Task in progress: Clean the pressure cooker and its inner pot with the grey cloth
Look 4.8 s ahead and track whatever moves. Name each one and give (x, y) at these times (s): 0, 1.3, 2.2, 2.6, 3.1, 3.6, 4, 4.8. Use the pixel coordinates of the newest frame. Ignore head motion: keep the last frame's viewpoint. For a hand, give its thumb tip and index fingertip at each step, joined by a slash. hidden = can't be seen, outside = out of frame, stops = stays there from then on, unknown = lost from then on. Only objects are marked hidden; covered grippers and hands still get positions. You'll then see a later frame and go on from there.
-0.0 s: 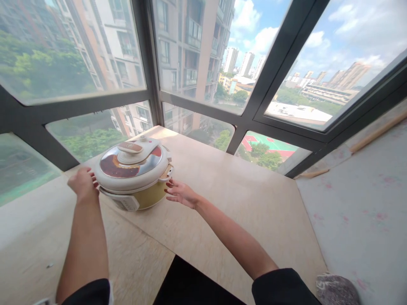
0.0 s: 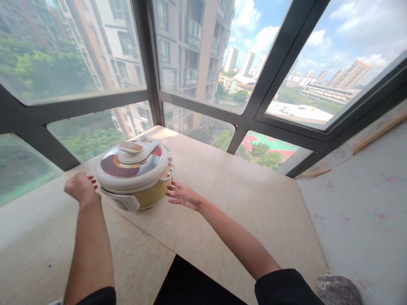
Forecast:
grey cloth: (338, 290) (338, 300) (230, 226) (172, 209) (168, 210) stops
left hand: (88, 172)/(86, 172) (260, 253)/(258, 252) (230, 241)/(219, 221) (169, 220)/(161, 209) (233, 252)/(236, 243) (245, 251)/(248, 252) (249, 247)/(251, 250) (250, 248)/(252, 251)
right hand: (169, 194)/(168, 183) (329, 290)/(337, 276) (240, 231)/(237, 220) (223, 241)/(221, 237) (237, 241)/(232, 240) (276, 248)/(269, 246) stops

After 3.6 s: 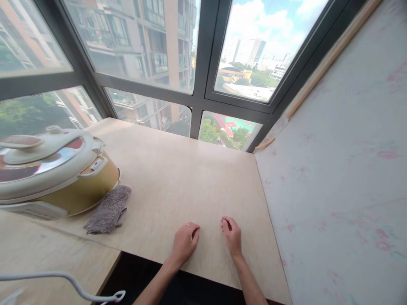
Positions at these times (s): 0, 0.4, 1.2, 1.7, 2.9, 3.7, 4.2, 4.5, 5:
grey cloth: (109, 210) (109, 210) (109, 210) (109, 210) (120, 215) (105, 237) (140, 227) (156, 224) (189, 218)
left hand: (196, 230)/(200, 230) (201, 225)/(204, 227) (202, 225)/(205, 227) (199, 233)/(204, 233) (119, 228)/(113, 217) (82, 259)/(97, 251) (145, 238)/(141, 224) (167, 241)/(162, 221) (193, 251)/(185, 219)
right hand: (224, 219)/(221, 219) (224, 220)/(220, 220) (223, 220)/(219, 219) (221, 218)/(219, 217) (125, 209)/(131, 206) (132, 219)/(129, 220) (151, 222)/(154, 215) (163, 226)/(166, 216) (187, 230)/(193, 218)

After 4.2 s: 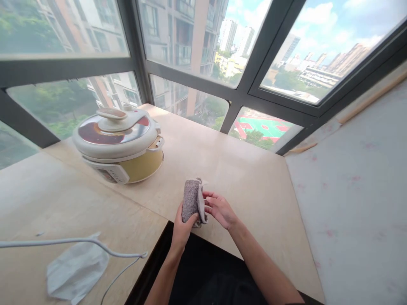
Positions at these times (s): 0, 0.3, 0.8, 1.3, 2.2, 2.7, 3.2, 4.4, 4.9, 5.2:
white and gold pressure cooker body: (124, 163) (124, 163) (124, 163) (124, 163) (124, 163) (124, 163) (124, 163) (131, 167) (139, 171) (165, 179)
white and red cooker lid: (114, 130) (114, 130) (114, 130) (114, 130) (114, 130) (114, 130) (114, 130) (117, 135) (125, 138) (155, 146)
grey cloth: (193, 202) (207, 202) (235, 204) (259, 214) (304, 230) (306, 230) (304, 225) stops
left hand: (196, 212)/(187, 200) (215, 219)/(206, 202) (237, 232)/(227, 204) (244, 219)/(245, 209) (244, 219)/(246, 216) (242, 220)/(245, 218) (219, 210)/(223, 208) unknown
right hand: (206, 199)/(204, 194) (216, 204)/(214, 197) (233, 213)/(235, 204) (257, 214)/(260, 210) (297, 234)/(292, 222) (297, 232)/(295, 224) (256, 209)/(252, 204) (156, 142)/(155, 146) (162, 143)/(164, 147) (192, 147)/(193, 152)

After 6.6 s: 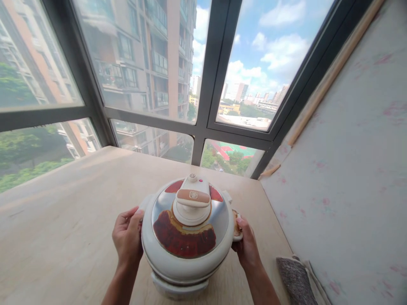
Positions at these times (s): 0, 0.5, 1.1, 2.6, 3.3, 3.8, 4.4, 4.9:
left hand: (142, 210)/(138, 211) (143, 212)/(137, 211) (143, 212)/(148, 205) unknown
right hand: (237, 217)/(234, 226) (237, 217)/(232, 222) (237, 216)/(230, 221) (218, 200)/(217, 188) (169, 210)/(178, 195) (180, 221)/(168, 200) (175, 203)/(172, 192) (176, 197)/(181, 188)

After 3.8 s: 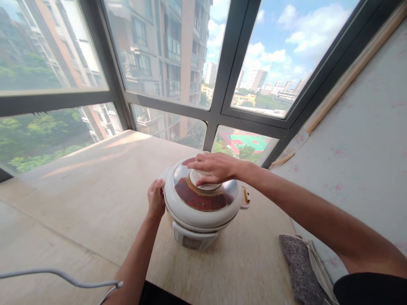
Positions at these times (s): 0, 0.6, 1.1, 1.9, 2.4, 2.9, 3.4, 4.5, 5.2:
white and gold pressure cooker body: (200, 229) (200, 227) (201, 229) (201, 228) (200, 220) (199, 220) (197, 220) hidden (197, 218)
white and red cooker lid: (203, 188) (202, 190) (203, 190) (203, 188) (229, 147) (258, 160) (256, 175) (252, 178) (253, 178)
left hand: (163, 179)/(166, 183) (164, 180)/(160, 191) stops
right hand: (196, 184)/(186, 168) (193, 169)/(189, 162) (193, 165)/(196, 161) (198, 166)/(199, 161) (229, 131)/(230, 133) (256, 146)/(258, 144) (256, 164)/(259, 163) (250, 168)/(254, 167) (257, 178)/(258, 171)

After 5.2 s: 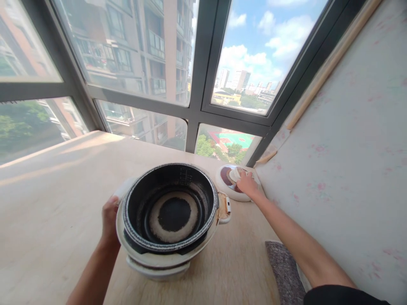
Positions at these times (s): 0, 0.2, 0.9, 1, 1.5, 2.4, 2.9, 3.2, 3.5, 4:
white and gold pressure cooker body: (167, 241) (169, 243) (171, 259) stops
white and red cooker lid: (237, 181) (238, 183) (250, 224) stops
black and copper inner pot: (171, 208) (171, 208) (171, 208) (174, 209) (174, 209) (174, 205) (263, 197) (371, 282) outside (286, 299)
left hand: (126, 200)/(117, 211) (125, 199)/(118, 211) (114, 198)/(118, 195) (114, 199)/(118, 198) (108, 204)/(109, 205) (78, 202)/(97, 188) unknown
right hand: (241, 181)/(242, 172) (241, 182)/(238, 176) (221, 188)/(219, 185) (215, 192)/(214, 189) (220, 186)/(217, 184) (230, 176)/(228, 168) (337, 161)/(323, 143) outside outside (334, 297)/(329, 272)

